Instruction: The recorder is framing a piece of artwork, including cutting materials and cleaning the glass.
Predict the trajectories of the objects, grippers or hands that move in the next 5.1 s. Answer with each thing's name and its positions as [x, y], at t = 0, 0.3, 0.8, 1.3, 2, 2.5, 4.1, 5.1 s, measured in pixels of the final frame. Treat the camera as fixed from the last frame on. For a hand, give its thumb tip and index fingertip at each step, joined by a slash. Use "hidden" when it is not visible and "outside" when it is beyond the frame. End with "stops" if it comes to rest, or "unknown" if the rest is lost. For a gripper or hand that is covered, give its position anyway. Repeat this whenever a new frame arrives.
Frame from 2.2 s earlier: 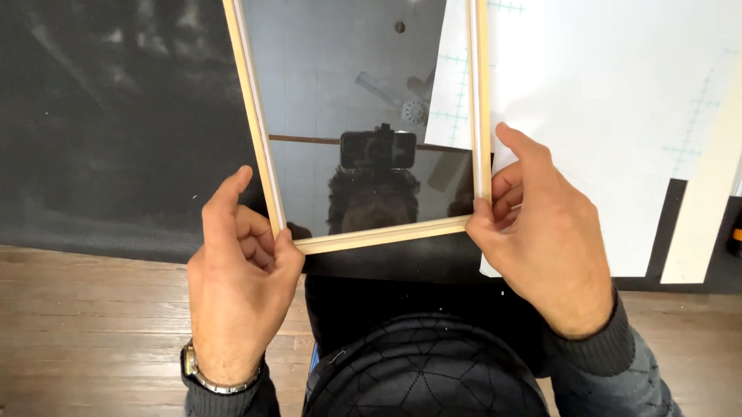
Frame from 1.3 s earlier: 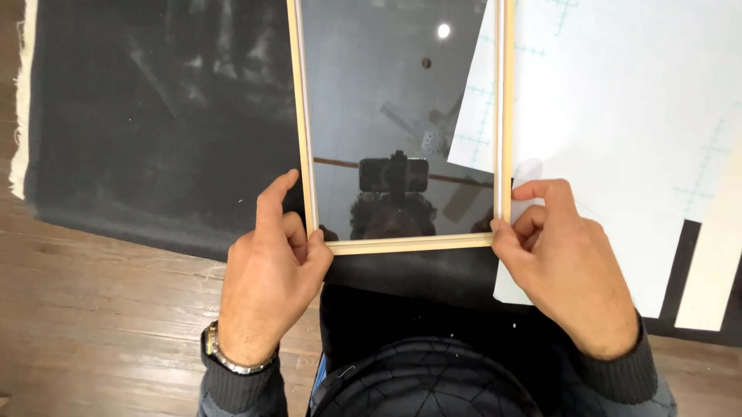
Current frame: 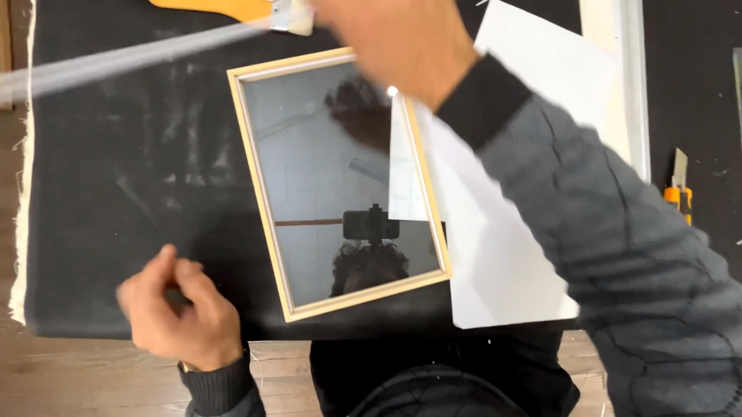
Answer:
long white spacer strip: [269, 182] [285, 269] [465, 224] [461, 249] [434, 277] [442, 287] [558, 268] [533, 268]
orange and black utility knife: [678, 197] [678, 197] hidden hidden hidden hidden [723, 400] [473, 358]
left hand: [184, 260]/[171, 249] [263, 263]/[249, 245] [200, 324]/[198, 326] [297, 337]/[251, 290] [299, 329]/[284, 318] [312, 337]/[288, 320] [449, 293]/[448, 283] [456, 294]/[448, 280]

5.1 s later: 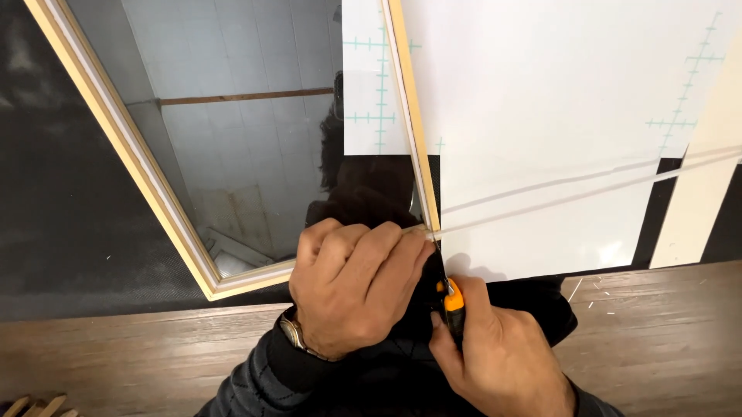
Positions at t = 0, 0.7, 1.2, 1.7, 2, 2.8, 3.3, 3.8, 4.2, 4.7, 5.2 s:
long white spacer strip: [539, 206] [531, 207] [536, 205] [535, 205] [535, 206] [535, 212] [652, 199] stops
short white spacer strip piece: hidden hidden hidden hidden hidden hidden hidden [311, 335] [350, 401] [378, 366] [363, 378]
orange and black utility knife: [453, 301] [453, 304] [450, 308] [452, 308] [453, 308] [462, 312] [474, 311] [542, 308] [558, 399] [601, 366] [571, 355]
left hand: [427, 241]/[414, 226] [425, 240]/[415, 226] [429, 240]/[416, 224] [429, 238]/[416, 224] [431, 240]/[416, 226] [430, 243]/[416, 227] [426, 244]/[413, 228] [434, 335]/[411, 332] outside [347, 382]/[331, 374] outside
right hand: [436, 319]/[452, 277] [443, 327]/[453, 277] [441, 335]/[459, 275] [443, 336]/[460, 272] [448, 340]/[464, 276] [455, 343]/[478, 304] [468, 345]/[493, 325] [502, 309]/[503, 297] [503, 396]/[480, 378] [531, 348]/[529, 357] [515, 339]/[511, 339]

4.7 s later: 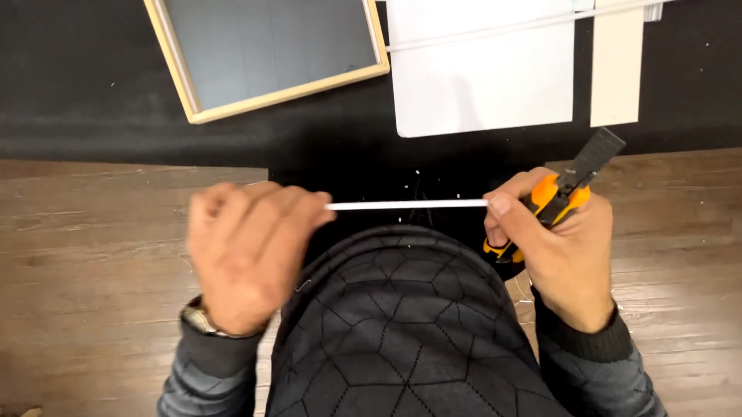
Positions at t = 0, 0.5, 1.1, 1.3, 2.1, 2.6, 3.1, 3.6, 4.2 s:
short white spacer strip piece: [359, 206] [346, 210] [338, 224] [330, 227] [360, 175] [351, 214] [358, 230] stops
orange and black utility knife: [554, 203] [529, 205] [504, 237] [504, 239] [479, 205] [491, 238] [480, 251] [469, 250] [469, 248]
left hand: [332, 212]/[318, 195] [301, 236]/[279, 213] [379, 235]/[376, 214] [374, 238]/[370, 218] [422, 213]/[412, 208] [416, 222]/[423, 190] [420, 230]/[425, 209] [421, 233]/[426, 216] [422, 233]/[424, 219]
right hand: [495, 201]/[494, 211] [482, 198]/[480, 202] [442, 238]/[446, 222] [440, 240]/[439, 226] [446, 200]/[446, 200] [487, 217]/[474, 204] [447, 227]/[443, 224] [443, 232]/[442, 225] [442, 231]/[444, 227]

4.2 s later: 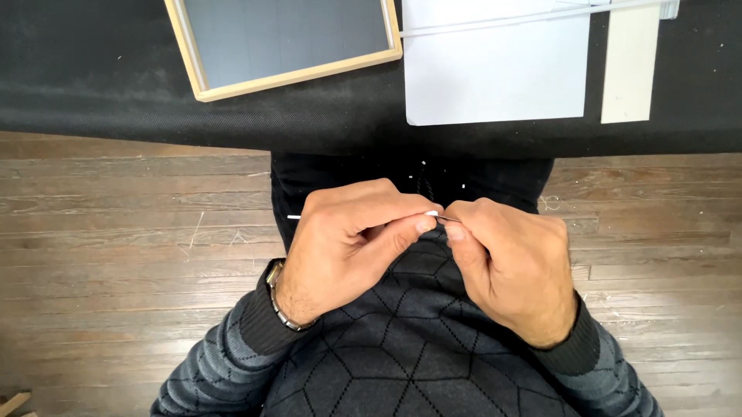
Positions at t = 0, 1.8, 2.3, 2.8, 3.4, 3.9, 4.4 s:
short white spacer strip piece: [362, 215] [235, 172] hidden hidden [359, 180] [336, 146] [308, 136]
orange and black utility knife: [475, 232] [584, 263] [660, 307] [720, 149] [615, 70] stops
left hand: [427, 220]/[430, 206] [177, 161]/[203, 153] unknown
right hand: [447, 220]/[449, 216] [579, 207]/[572, 210] [633, 248]/[630, 253] [650, 165]/[691, 150] [523, 172]/[553, 125] [457, 128]/[432, 114] [430, 113]/[403, 104]

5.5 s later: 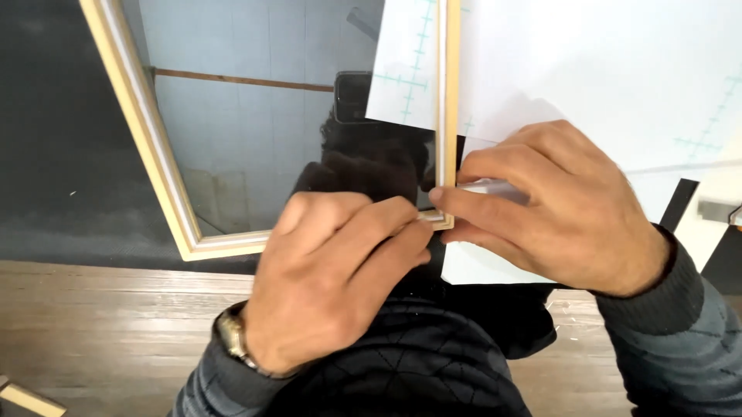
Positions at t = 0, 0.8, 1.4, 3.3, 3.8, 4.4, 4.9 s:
wooden picture frame with glass: [296, 114] [296, 114] [223, 32] [134, 62] [154, 76] stops
short white spacer strip piece: [261, 237] [325, 224] [294, 218] [196, 238] [207, 249] stops
left hand: [416, 263]/[417, 222] [369, 249]/[339, 210] [158, 213]/[106, 158] [7, 205]/outside outside outside outside
right hand: [448, 240]/[440, 192] [443, 247]/[440, 175] [377, 247]/[389, 163] unknown

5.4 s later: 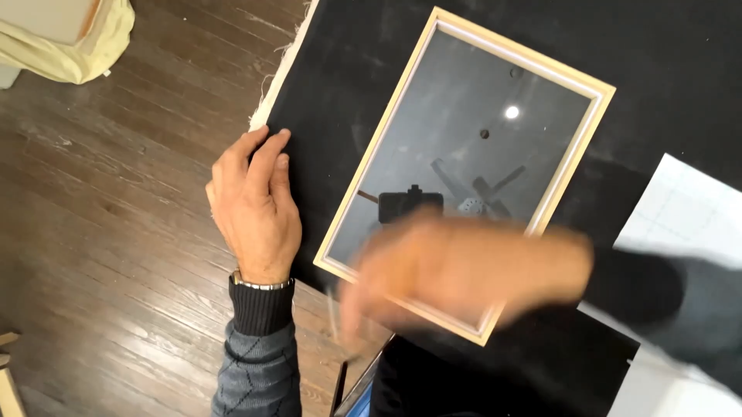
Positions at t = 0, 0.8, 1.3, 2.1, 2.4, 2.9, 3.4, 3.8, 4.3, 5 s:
brush with orange wooden handle: [388, 284] hidden hidden [602, 131] [578, 73] [481, 73] [482, 127] [484, 175] [671, 126] [633, 265]
left hand: [281, 155]/[283, 131] [286, 149]/[291, 136] [294, 150]/[302, 136] [293, 153]/[301, 142] [298, 153]/[302, 141] stops

